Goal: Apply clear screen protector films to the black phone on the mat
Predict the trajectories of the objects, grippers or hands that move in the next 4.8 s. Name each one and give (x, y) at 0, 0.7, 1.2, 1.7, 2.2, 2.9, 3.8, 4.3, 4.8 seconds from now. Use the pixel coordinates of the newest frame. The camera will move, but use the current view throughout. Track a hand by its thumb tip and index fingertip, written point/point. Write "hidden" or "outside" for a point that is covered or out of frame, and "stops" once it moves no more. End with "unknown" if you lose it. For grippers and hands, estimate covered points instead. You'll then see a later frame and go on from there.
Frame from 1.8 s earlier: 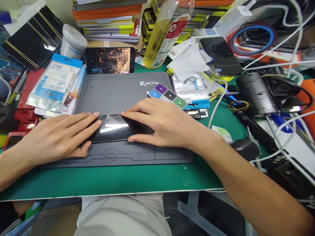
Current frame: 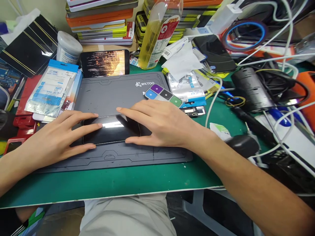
left hand: (90, 144)/(104, 126) (90, 146)/(105, 127) (90, 145)/(103, 127) (92, 145)/(104, 126) (92, 147)/(102, 127) (89, 145)/(105, 126) (94, 146)/(102, 125) (94, 143)/(105, 116) (94, 145)/(103, 114)
right hand: (124, 137)/(116, 110) (124, 139)/(117, 112) (125, 140)/(118, 114) (131, 140)/(118, 113) (131, 139)/(119, 115) (130, 140)/(120, 117) (130, 141)/(120, 117) (131, 144)/(119, 114) (141, 135)/(122, 110)

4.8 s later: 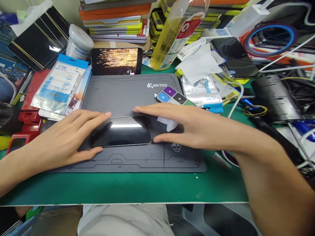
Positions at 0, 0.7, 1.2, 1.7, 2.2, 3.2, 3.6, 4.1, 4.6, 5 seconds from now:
white cleaning wipe: (167, 123) (150, 127) (148, 127) (128, 128) (113, 125) (125, 123) (133, 122) (98, 123) (123, 122) (104, 121)
left hand: (100, 146)/(112, 114) (98, 146)/(110, 115) (101, 146)/(109, 113) (105, 149)/(106, 107) (104, 144)/(95, 91) (104, 141)/(102, 95) (105, 141)/(102, 95) (105, 141)/(99, 91) (106, 144)/(99, 90) (101, 136)/(95, 85)
right hand: (151, 139)/(132, 110) (145, 123)/(147, 127) (137, 124)/(147, 124) (120, 126)/(129, 126) (106, 125)/(117, 122) (117, 121)/(129, 118) (123, 120)/(137, 119) (94, 120)/(104, 117) (113, 119)/(129, 117) (98, 118)/(108, 116)

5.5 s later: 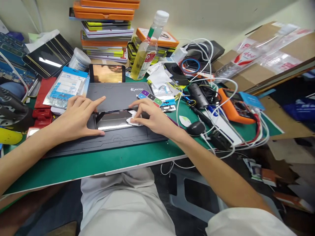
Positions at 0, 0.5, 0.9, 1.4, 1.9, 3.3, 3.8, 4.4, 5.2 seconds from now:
white cleaning wipe: (134, 120) (127, 125) (135, 126) (133, 126) (127, 123) (118, 116) (128, 116) (132, 113) hidden
left hand: (105, 130)/(103, 98) (104, 130)/(103, 98) (104, 130)/(103, 99) (104, 130)/(104, 99) (104, 130)/(104, 101) (104, 131)/(103, 99) (106, 134)/(107, 108) (102, 128)/(104, 108) (98, 126)/(106, 116)
right hand: (128, 120)/(136, 121) (120, 129)/(128, 128) (126, 123)/(135, 123) (125, 124)/(133, 123) (119, 122)/(128, 122) (111, 112)/(119, 111) (122, 113)/(125, 116) (128, 107)/(127, 109) (130, 103)/(121, 104)

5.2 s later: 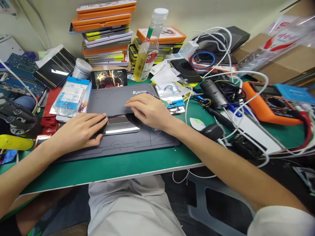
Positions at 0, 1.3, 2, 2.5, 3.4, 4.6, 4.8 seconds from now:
right hand: (132, 108)/(123, 109) (129, 132)/(123, 117) stops

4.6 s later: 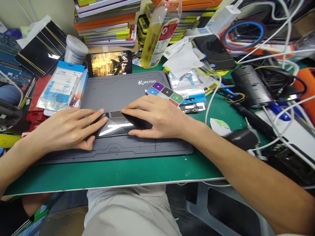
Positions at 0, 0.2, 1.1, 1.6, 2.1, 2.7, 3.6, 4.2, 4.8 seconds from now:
clear screen protector with black border: (117, 123) (117, 123) (116, 123) (115, 122) (63, 63) (41, 49) (55, 44) (59, 45) (62, 45)
white cleaning wipe: hidden hidden hidden hidden (138, 108) (139, 107) (137, 112) (149, 98) (136, 125)
left hand: (88, 131)/(109, 122) (89, 131)/(108, 122) (89, 130)/(109, 121) (98, 134)/(107, 113) (70, 109)/(87, 87) (33, 78)/(67, 67) (46, 78)/(70, 67) (44, 77)/(70, 67) (51, 78)/(71, 68)
right hand: (127, 131)/(120, 114) (127, 132)/(120, 114) (127, 132)/(120, 114) (126, 134)/(118, 111) (137, 108)/(134, 107) (139, 104)/(133, 107) (146, 114)/(138, 105) (164, 89)/(155, 90) (138, 138)/(129, 120)

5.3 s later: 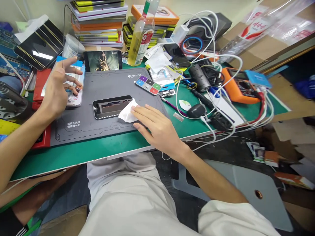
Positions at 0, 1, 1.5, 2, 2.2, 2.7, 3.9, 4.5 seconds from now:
clear screen protector with black border: (73, 41) (75, 49) (76, 44) (76, 46) (77, 49) (78, 50) (80, 42) (76, 43)
white cleaning wipe: (129, 113) (122, 98) (133, 107) (125, 97) (129, 108) (125, 107) (99, 112) (105, 99)
left hand: (61, 67)/(76, 61) (63, 67)/(80, 62) (68, 71)/(82, 64) (67, 71)/(81, 63) (68, 71)/(82, 64) (73, 72)/(82, 65) (69, 71)/(82, 61) (68, 69)/(81, 56)
right hand: (135, 124)/(124, 113) (114, 120)/(118, 101) (132, 113)/(129, 96) (115, 114)/(118, 96) (117, 133)/(122, 107) (112, 133)/(116, 106) (83, 144)/(87, 115) (93, 120)/(95, 100)

